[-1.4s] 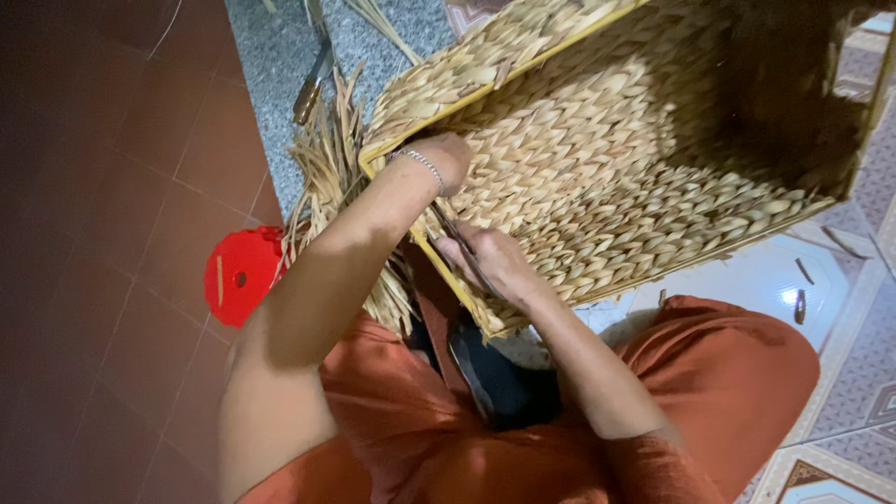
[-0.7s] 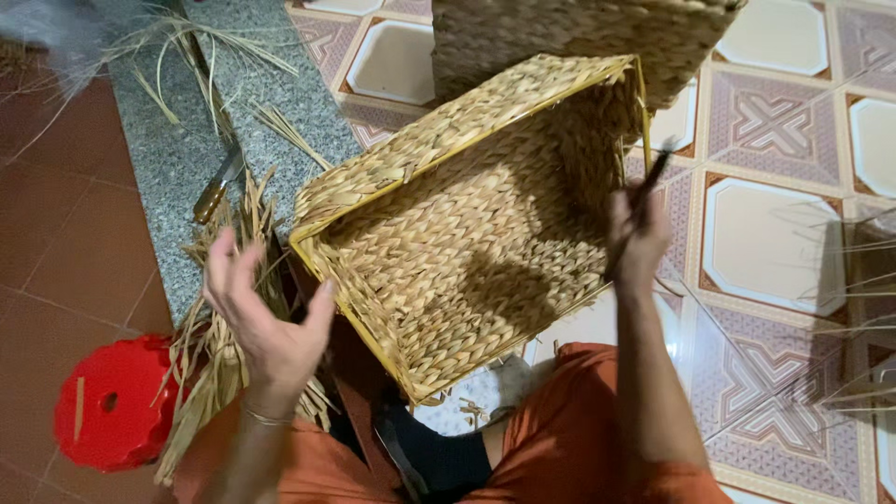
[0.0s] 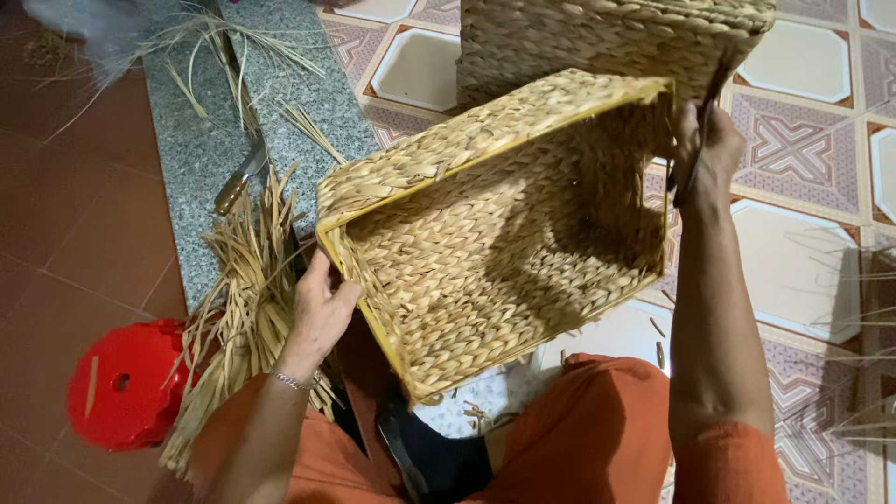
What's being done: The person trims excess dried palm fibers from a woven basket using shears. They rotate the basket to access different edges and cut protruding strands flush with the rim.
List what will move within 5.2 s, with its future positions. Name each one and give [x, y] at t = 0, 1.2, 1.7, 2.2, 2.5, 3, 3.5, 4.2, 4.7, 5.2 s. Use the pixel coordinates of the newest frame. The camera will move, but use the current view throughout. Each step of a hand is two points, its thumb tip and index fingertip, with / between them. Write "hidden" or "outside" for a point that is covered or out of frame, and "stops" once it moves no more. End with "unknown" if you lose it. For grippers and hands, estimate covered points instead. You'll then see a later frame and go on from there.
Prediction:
woven basket with yellow rim: [497, 224] [512, 218] [510, 214] [510, 210] [497, 202] [493, 203] [492, 205] [472, 208] [535, 214] [511, 207]
black metal shears: [700, 123] [715, 312] [716, 312] [713, 312] [729, 324] [723, 342] [718, 331] [694, 345] [796, 338] [727, 267]
left hand: [356, 282]/[348, 236] [342, 269]/[318, 216] [496, 282]/[507, 282] [512, 237]/[527, 221] [586, 291]/[598, 278] [636, 285]/[642, 287] [639, 287]/[651, 286] [598, 314]/[598, 308] [423, 286]/[418, 269] [334, 231]/[360, 221]
right hand: [690, 106]/[684, 114] [703, 297]/[701, 293] [699, 292]/[697, 290] [690, 292]/[692, 286] [707, 317]/[718, 285] [688, 351]/[704, 303] [684, 328]/[700, 300] [670, 357]/[689, 314] [772, 298]/[772, 286] [702, 271]/[708, 262]

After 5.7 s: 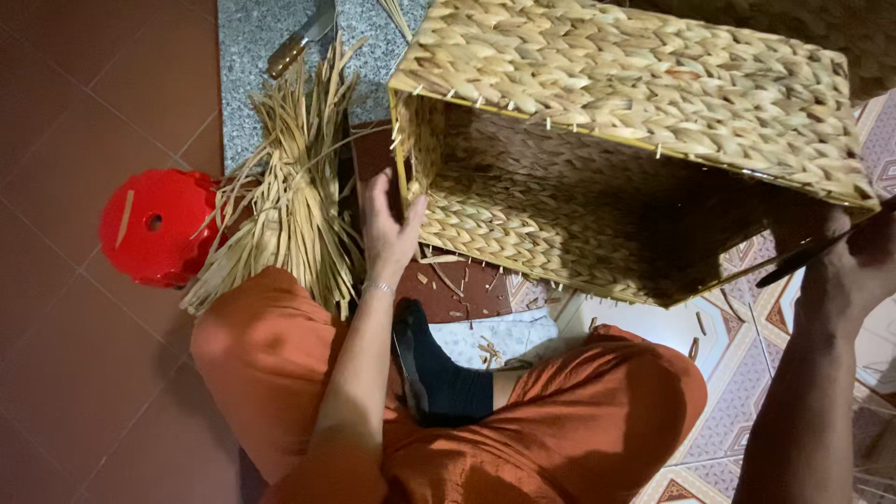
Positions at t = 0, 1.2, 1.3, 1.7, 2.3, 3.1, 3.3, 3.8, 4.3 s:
woven basket with yellow rim: [623, 147] [571, 191] [564, 186] [536, 173] [527, 181] [541, 106] [539, 128] [564, 173] [557, 188]
black metal shears: [829, 245] [858, 181] [885, 207] [738, 261] [711, 196] [742, 229] [721, 254] [738, 305] [751, 313]
left hand: [416, 191]/[381, 167] [399, 86]/[359, 48] [346, 75]/[336, 41] [368, 174]/[368, 157] [381, 105]/[384, 119] [302, 126]/[310, 110] [315, 160]/[342, 140] [352, 218]/[353, 180] [386, 216]/[374, 179]
right hand: [824, 213]/[856, 188] [860, 198]/[828, 219] [884, 207]/[846, 219] [728, 233]/[713, 237] [705, 160]/[696, 168] [763, 200]/[727, 192] [738, 237]/[713, 205] [745, 279]/[724, 263] [751, 301]/[731, 290]

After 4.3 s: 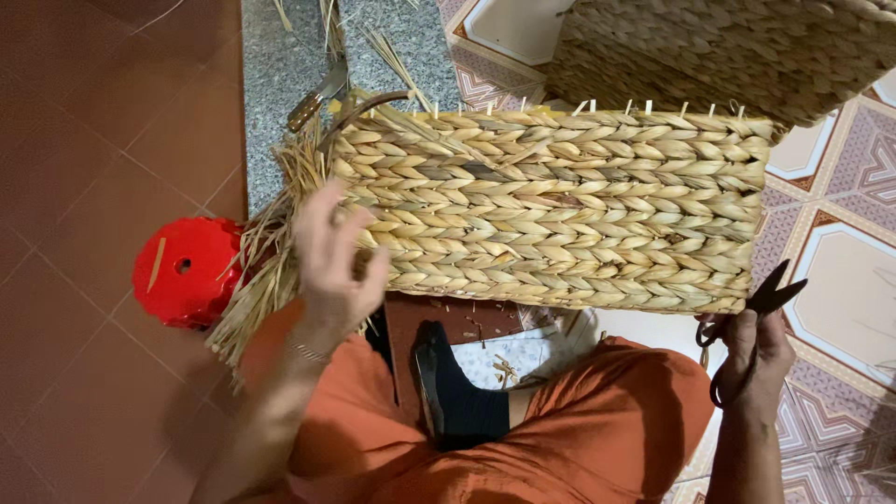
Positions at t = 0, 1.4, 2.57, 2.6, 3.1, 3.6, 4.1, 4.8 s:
woven basket with yellow rim: [549, 207] [541, 243] [543, 251] [536, 250] [490, 265] [504, 258] [512, 261] [493, 258]
black metal shears: [749, 322] [588, 278] [755, 282] [754, 282] [738, 319] [712, 381] [788, 408] [788, 408]
left hand: [378, 240]/[364, 206] [526, 205]/[519, 200] [374, 220]/[365, 214] [383, 219]/[376, 213] [650, 199]/[736, 178] [665, 202]/[701, 192] [665, 222]/[706, 200] [619, 243]/[658, 216]
right hand: [747, 310]/[728, 300] [589, 258]/[554, 252] [725, 270]/[748, 271] [721, 268]/[743, 272] [711, 308]/[717, 288] [699, 375]/[724, 363] [727, 294]/[755, 271] [684, 244]/[695, 221]

